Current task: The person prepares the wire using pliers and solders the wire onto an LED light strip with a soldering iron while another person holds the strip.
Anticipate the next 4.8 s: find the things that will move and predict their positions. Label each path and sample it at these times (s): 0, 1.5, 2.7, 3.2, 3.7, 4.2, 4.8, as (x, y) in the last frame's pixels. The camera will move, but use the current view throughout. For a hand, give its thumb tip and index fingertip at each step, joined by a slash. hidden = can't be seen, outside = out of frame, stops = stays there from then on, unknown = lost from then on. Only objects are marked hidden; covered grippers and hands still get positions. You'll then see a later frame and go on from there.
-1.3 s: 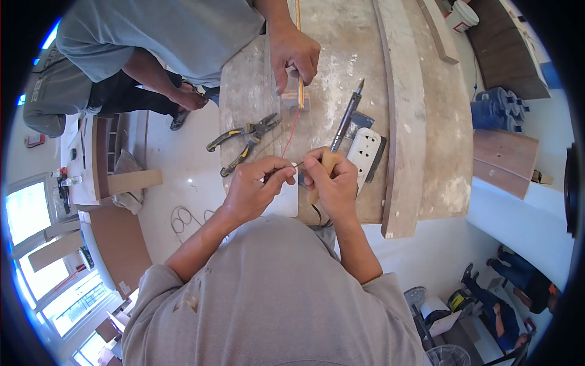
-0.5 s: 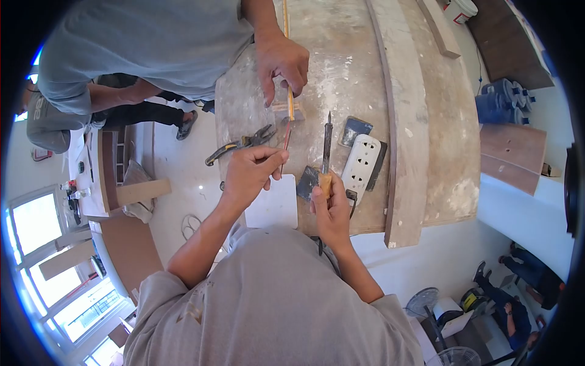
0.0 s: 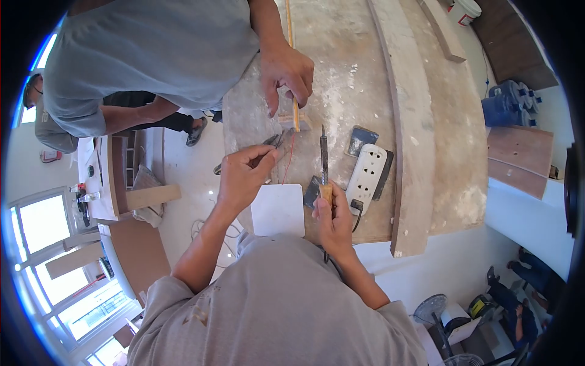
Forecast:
soldering iron with wooden handle: (325, 176) (320, 178) (325, 175) (319, 175) (321, 174) (405, 189) (421, 238)
short black wire: (278, 145) (295, 157) (293, 154) (295, 154) (295, 153) (287, 161) (291, 179)
left hand: (275, 154)/(273, 153) (294, 160)/(288, 166) (294, 160)/(291, 163) (296, 159)/(292, 166) (298, 156)/(293, 164) (284, 170)/(283, 172) (286, 188)/(287, 187)
right hand: (320, 200)/(325, 181) (315, 199)/(324, 182) (318, 200)/(328, 180) (317, 201)/(329, 183) (319, 199)/(329, 181) (375, 205)/(395, 174) (401, 253)/(419, 239)

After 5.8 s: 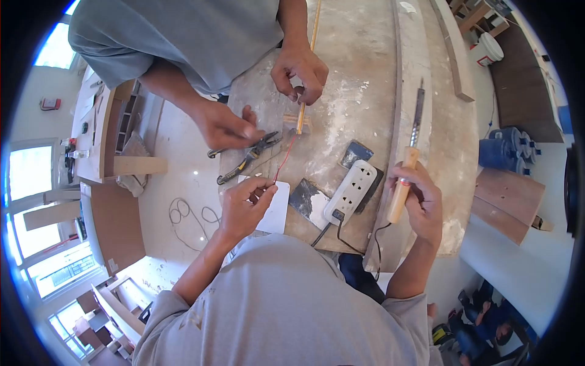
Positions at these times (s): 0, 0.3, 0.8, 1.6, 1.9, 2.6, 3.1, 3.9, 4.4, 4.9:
soldering iron with wooden handle: (412, 149) (387, 153) (368, 155) (347, 167) (352, 165) (351, 168) (342, 171) (338, 170) (339, 170) (334, 172)
short black wire: (275, 180) (291, 167) (289, 153) (276, 138) (283, 122) (283, 121) (288, 122) (285, 120) (286, 120) (277, 119)
left hand: (272, 189)/(270, 187) (288, 175)/(285, 174) (289, 165)/(287, 167) (272, 145)/(269, 140) (277, 129)/(278, 121) (278, 129)/(275, 124) (281, 129)/(282, 121) (278, 127)/(276, 121) (279, 128)/(278, 121) (276, 130)/(272, 126)
right hand: (404, 192)/(393, 175) (378, 184)/(372, 172) (362, 179)/(372, 159) (345, 191)/(351, 176) (350, 189)/(357, 174) (351, 191)/(355, 178) (343, 194)/(348, 178) (341, 194)/(347, 179) (341, 194)/(347, 179) (336, 196)/(342, 182)

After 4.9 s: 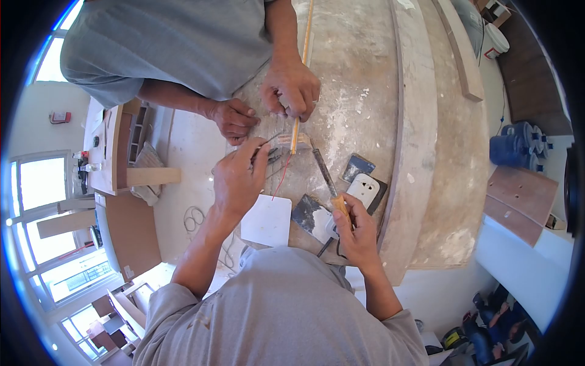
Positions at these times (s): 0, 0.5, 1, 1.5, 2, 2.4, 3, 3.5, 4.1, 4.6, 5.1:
soldering iron with wooden handle: (332, 189) (330, 192) (331, 192) (330, 193) (329, 191) (331, 190) (331, 189) (328, 194) (325, 199) (317, 201) (316, 200)
short black wire: (269, 140) (292, 182) (283, 172) (290, 176) (293, 173) stops
left hand: (268, 152)/(265, 147) (289, 188)/(290, 191) (282, 177)/(283, 180) (289, 181)/(288, 186) (293, 178)/(291, 183) stops
right hand: (334, 215)/(341, 199) (333, 212)/(340, 199) (335, 212)/(341, 199) (334, 213)/(342, 200) (333, 211)/(341, 198) (336, 209)/(343, 196) (336, 207)/(343, 194) (331, 216)/(338, 204) (329, 224)/(334, 210) (321, 223)/(325, 213) (319, 221)/(323, 213)

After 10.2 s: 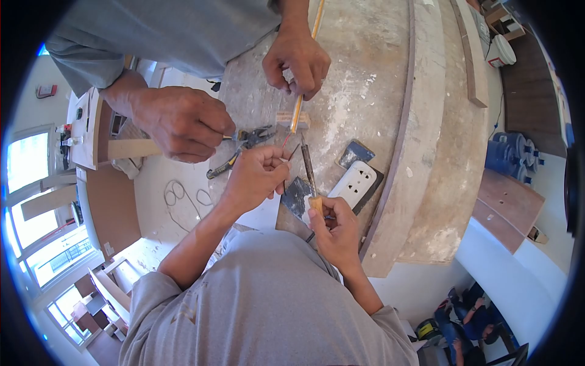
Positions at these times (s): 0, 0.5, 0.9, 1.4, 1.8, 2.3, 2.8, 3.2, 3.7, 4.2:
short black wire: (291, 156) (279, 145) (263, 131) (283, 146) (284, 153) stops
left hand: (289, 162)/(289, 164) (273, 152)/(274, 150) (257, 136)/(258, 128) (278, 152)/(276, 151) (283, 155)/(283, 156) (289, 149)/(284, 159) stops

